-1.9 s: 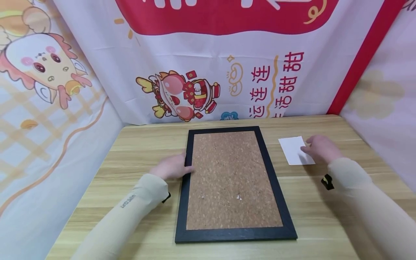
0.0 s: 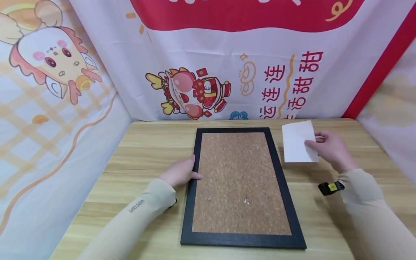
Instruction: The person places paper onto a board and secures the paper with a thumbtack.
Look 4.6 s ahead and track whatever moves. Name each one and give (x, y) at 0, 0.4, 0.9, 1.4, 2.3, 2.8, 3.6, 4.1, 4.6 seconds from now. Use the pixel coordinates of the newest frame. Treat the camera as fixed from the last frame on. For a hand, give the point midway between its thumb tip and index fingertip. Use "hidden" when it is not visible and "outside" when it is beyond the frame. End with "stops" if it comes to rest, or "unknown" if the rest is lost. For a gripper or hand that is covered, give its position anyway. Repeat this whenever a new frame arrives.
white paper sheet: (300, 142) (285, 143) (260, 154) (242, 171) (232, 189) (234, 192) (237, 189) (239, 184) (240, 184)
left hand: (196, 164) (196, 163) (208, 158) (218, 157) (225, 176) (228, 179) (223, 171) (223, 181) (225, 181)
right hand: (302, 138) (289, 141) (265, 153) (247, 168) (238, 169) (236, 174) (237, 172) stops

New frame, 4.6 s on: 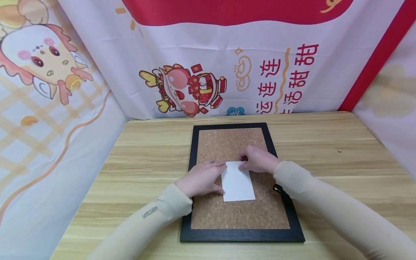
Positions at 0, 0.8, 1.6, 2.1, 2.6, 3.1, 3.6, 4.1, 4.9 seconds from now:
small metal thumbtack: (340, 151) (340, 151) (340, 151) (340, 151) (340, 151) (340, 151) (336, 150) (338, 151) (314, 140)
right hand: (235, 167) (241, 168) (249, 152) (309, 127) (338, 145) (337, 150) (336, 151) (338, 151) (309, 142)

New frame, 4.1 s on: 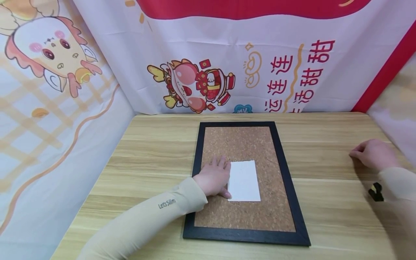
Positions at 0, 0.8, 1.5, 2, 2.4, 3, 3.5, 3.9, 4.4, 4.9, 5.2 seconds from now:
small metal thumbtack: (351, 155) (326, 142) (286, 156) (261, 165) (245, 179) (238, 187) (236, 188) (237, 186) (241, 186) (247, 170) (243, 167)
right hand: (351, 154) (319, 144) (282, 156) (257, 167) (240, 179) (232, 188) (232, 188) (234, 187) (237, 186) (244, 171) (241, 166)

